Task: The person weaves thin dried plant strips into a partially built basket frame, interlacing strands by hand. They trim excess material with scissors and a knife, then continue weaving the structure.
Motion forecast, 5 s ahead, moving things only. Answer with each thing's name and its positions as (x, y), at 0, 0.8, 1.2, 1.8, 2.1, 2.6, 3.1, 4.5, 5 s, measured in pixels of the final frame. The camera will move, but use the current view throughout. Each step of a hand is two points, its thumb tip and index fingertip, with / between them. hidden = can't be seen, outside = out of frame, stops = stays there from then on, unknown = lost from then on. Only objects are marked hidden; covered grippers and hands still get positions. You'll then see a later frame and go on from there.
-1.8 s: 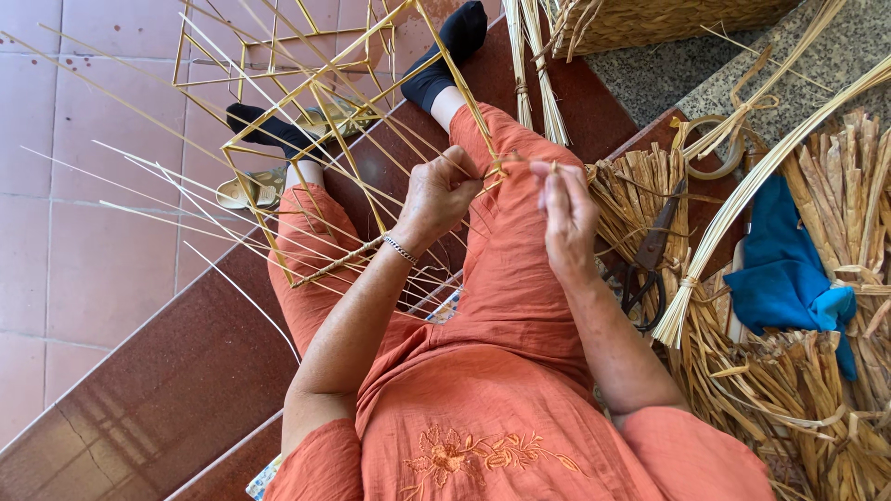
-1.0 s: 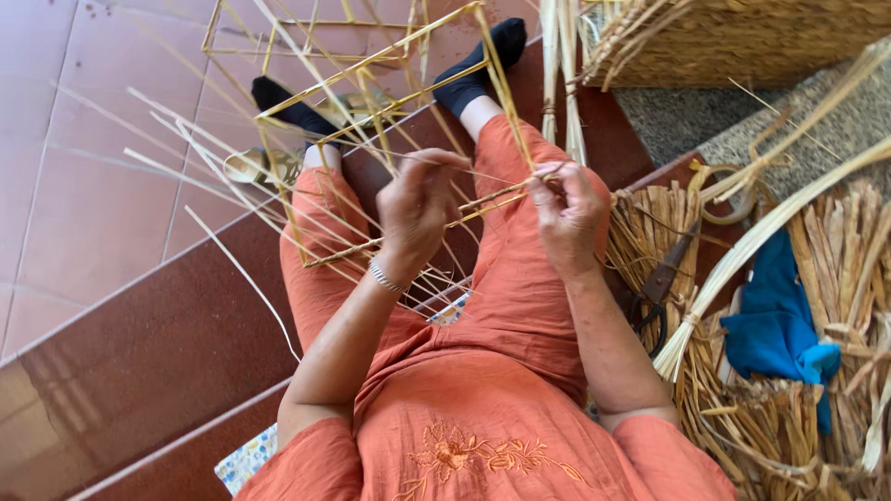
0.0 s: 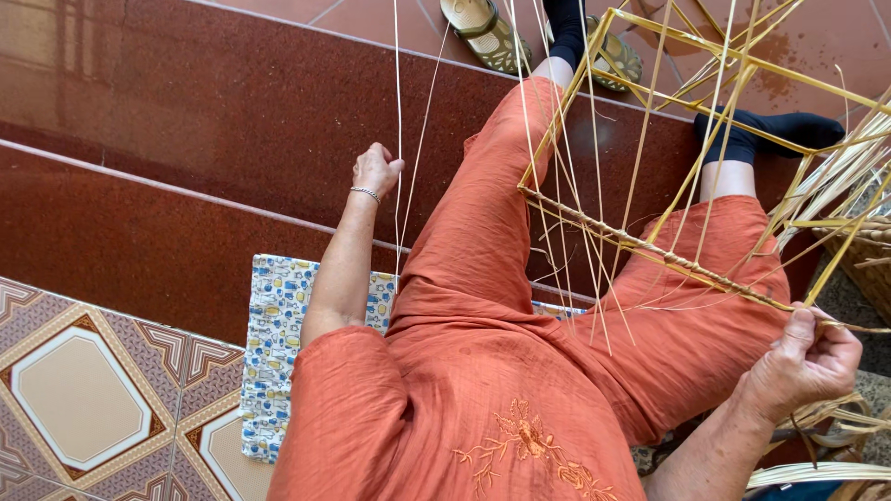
yellow wire basket frame with attached reeds: (696, 167) (682, 181) (699, 193) (709, 188) (712, 191) (685, 174) stops
long thin pale reed: (400, 118) (481, 113) (857, 223) (873, 235) (840, 235) (814, 220) (808, 225) (481, 203) (763, 107)
brown dried plant strip: (842, 327) (792, 348) (757, 345) (752, 337) (766, 315) (724, 299) (677, 305) (691, 309) (743, 304)
left hand: (410, 155)/(393, 154) (519, 153)/(534, 157) (814, 278)/(837, 278) (796, 287)/(823, 283) (732, 284)/(737, 279) (708, 292)/(713, 280) (709, 295)/(704, 289) (701, 296)/(701, 288) (702, 299)/(718, 284)
right hand: (801, 315)/(808, 323) (757, 335)/(772, 343) (731, 332)/(744, 339) (726, 323)/(742, 329) (748, 305)/(767, 311) (784, 325)/(780, 308) (653, 312)/(656, 295) (672, 325)/(681, 311) (779, 288)/(807, 298)

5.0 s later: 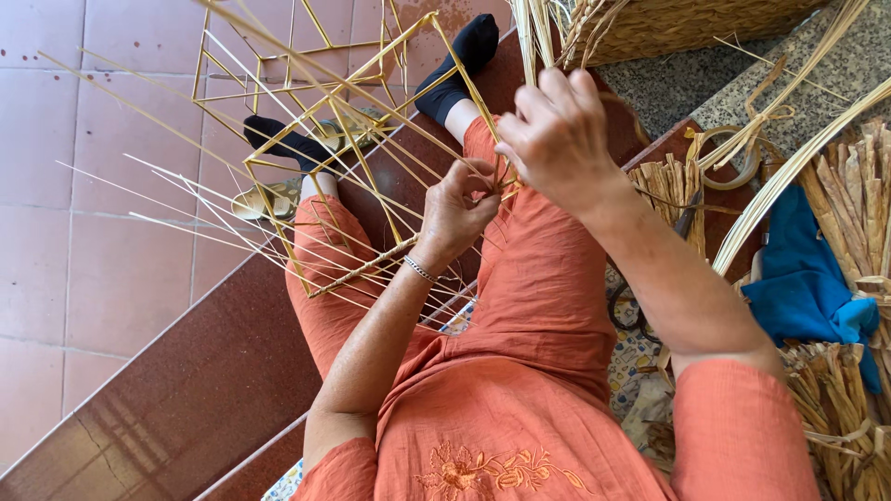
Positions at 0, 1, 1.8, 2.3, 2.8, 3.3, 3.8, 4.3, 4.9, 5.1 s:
long thin pale reed: (348, 86) (644, 118) (470, 92) (444, 73) (450, 69) (455, 65) (461, 61) (468, 49) (700, 73) (708, 141)
brown dried plant strip: (504, 170) (506, 191) (521, 214) (570, 171) (519, 90) (528, 140) (517, 179) (549, 193) (494, 138) (506, 153)
left hand: (492, 193)/(488, 173) (495, 193)/(495, 184) (502, 195)/(496, 183) (512, 193)/(499, 173) (510, 185)/(502, 175) (510, 180)/(502, 177) (506, 180)/(501, 175) (515, 177)/(510, 169) (512, 175)/(501, 164) (514, 173)/(507, 172)
right hand: (497, 142)/(511, 130) (504, 210)/(502, 186) (524, 227)/(529, 228) (607, 163)/(608, 183) (438, 56)/(455, 65) (553, 116)/(552, 118) (513, 196)/(524, 171) (562, 199)/(563, 209) (455, 101)/(468, 104) (460, 114)/(455, 83)

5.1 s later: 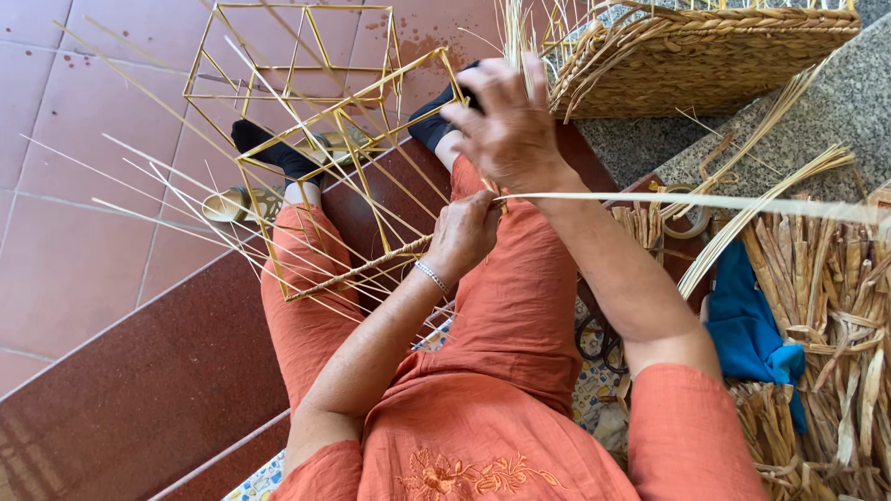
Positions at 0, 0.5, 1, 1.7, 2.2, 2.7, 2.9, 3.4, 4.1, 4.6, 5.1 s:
long thin pale reed: (668, 199) (469, 119) (472, 130) (472, 130) (472, 130) (472, 130) (472, 130) hidden hidden hidden hidden
brown dried plant strip: (493, 188) (502, 215) (505, 216) (520, 216) (519, 236) (522, 248) (554, 249) (510, 161) (491, 186) (498, 198) (538, 239)
left hand: (499, 206)/(492, 205) (497, 212)/(496, 224) (476, 226)/(473, 204) (481, 250)/(485, 243) (494, 249)/(499, 240) (497, 243)/(507, 223) (506, 228)/(511, 208) (497, 199)/(491, 200) (497, 201)/(487, 200) (499, 202)/(490, 202) (502, 212)/(499, 200)
right hand: (461, 147)/(461, 119) (499, 228)/(506, 214) (508, 220)/(517, 223) (540, 219)/(543, 211) (538, 264)/(527, 245) (536, 247)/(524, 252) (578, 271)/(568, 268) (522, 148)/(523, 141) (486, 175)/(489, 159) (503, 186)/(512, 187) (565, 251)/(576, 269)

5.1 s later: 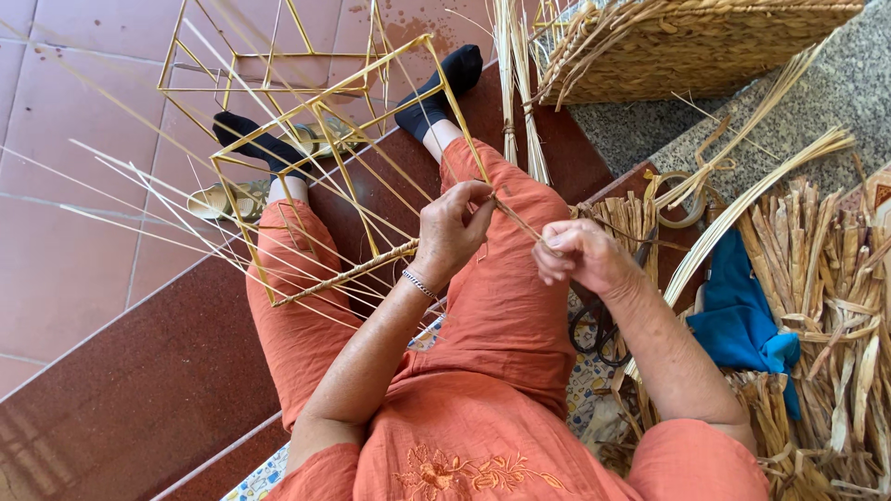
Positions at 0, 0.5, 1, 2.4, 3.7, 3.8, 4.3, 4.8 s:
large black scissors: (621, 285) (621, 285) (621, 285) (621, 304) (528, 287) (528, 286) (525, 284) (599, 305)
brown dried plant strip: (529, 230) (527, 249) (544, 248) (473, 277) (477, 262) (476, 261) (475, 260) (451, 290)
left hand: (492, 203)/(488, 190) (490, 206)/(490, 190) (488, 206)/(493, 189) (474, 277)/(480, 262) (483, 267)/(487, 253) (481, 267)/(485, 253) (479, 267)/(485, 252) (443, 270)/(443, 252)
right hand: (557, 241)/(568, 260) (551, 265)/(552, 279) (568, 255)/(556, 261) (597, 343)/(615, 329) (574, 303)/(507, 298) (575, 302)/(507, 297) (566, 297)/(504, 295) (574, 314)/(600, 286)

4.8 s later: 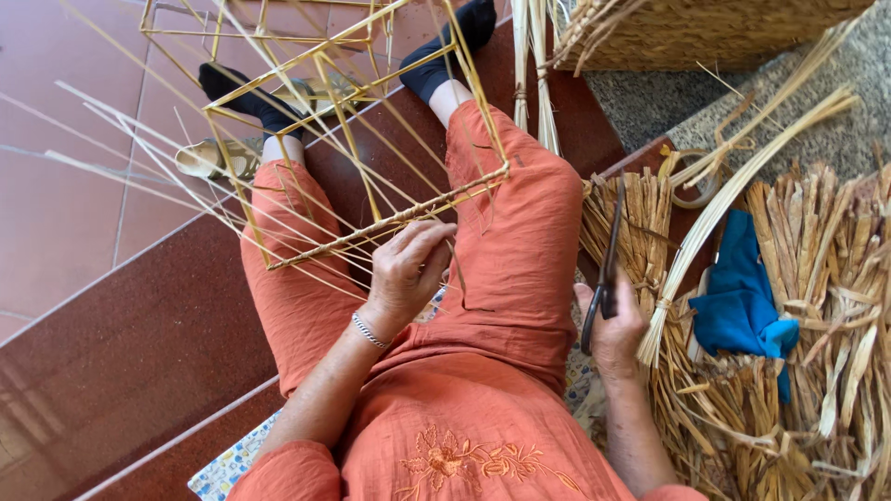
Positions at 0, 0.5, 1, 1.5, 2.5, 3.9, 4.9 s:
yellow wire basket frame with attached reeds: (351, 132) (351, 132) (351, 132) (351, 132) (353, 123) (299, 94) (331, 169)
large black scissors: (606, 285) hidden hidden hidden (586, 238) hidden hidden
brown dried plant strip: (457, 264) (413, 239) (441, 241) (554, 103) (424, 115) (539, 62) (345, 127)
left hand: (449, 243)/(450, 225) (406, 259)/(405, 246) (351, 253)/(338, 232) (290, 186)/(271, 177) (375, 122)/(302, 72) (302, 22)/(312, 38) (364, 134)/(352, 110)
right hand: (577, 293)/(604, 265) (567, 248)/(576, 226) (468, 240)/(461, 239) (586, 103)/(581, 106) (408, 128)/(430, 109) (553, 77)/(550, 56) (322, 114)/(326, 102)

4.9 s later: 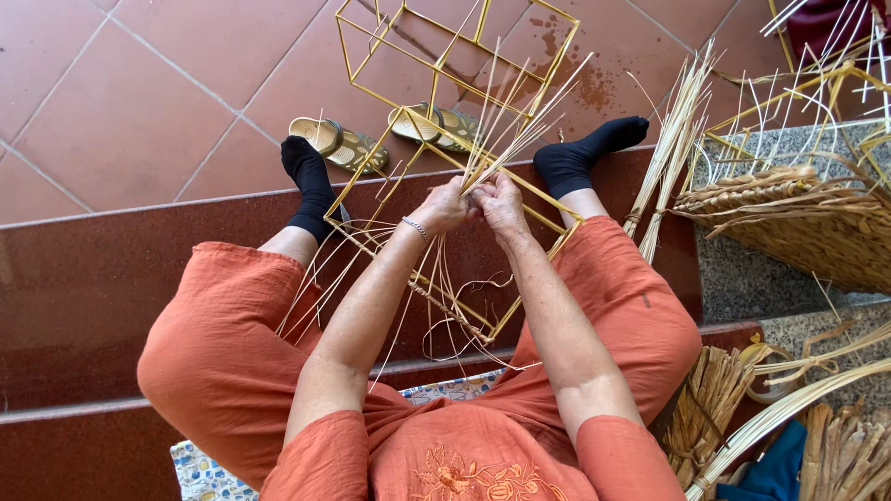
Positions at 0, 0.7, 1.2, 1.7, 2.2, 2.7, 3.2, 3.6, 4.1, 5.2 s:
brown dried plant strip: (475, 195) (478, 199) (476, 201) (468, 200) (476, 212) (473, 212) (475, 212) (480, 204) (476, 211) (466, 214)
left hand: (484, 204)/(482, 177) (481, 212)/(478, 179) (481, 194)/(478, 189) (479, 193)/(477, 183) (484, 201)/(483, 206) (468, 191)/(463, 168) (465, 180)/(416, 147) (486, 195)/(487, 189) (472, 218)/(475, 213) (464, 216)/(454, 216)
right hand: (462, 176)/(468, 165) (472, 195)/(473, 193) (467, 181)/(468, 174) (452, 128)/(443, 126) (473, 216)/(476, 198) (477, 214)/(472, 206) (485, 218)/(483, 217) (482, 204)/(482, 212) (488, 201)/(484, 197) (470, 203)/(467, 206)

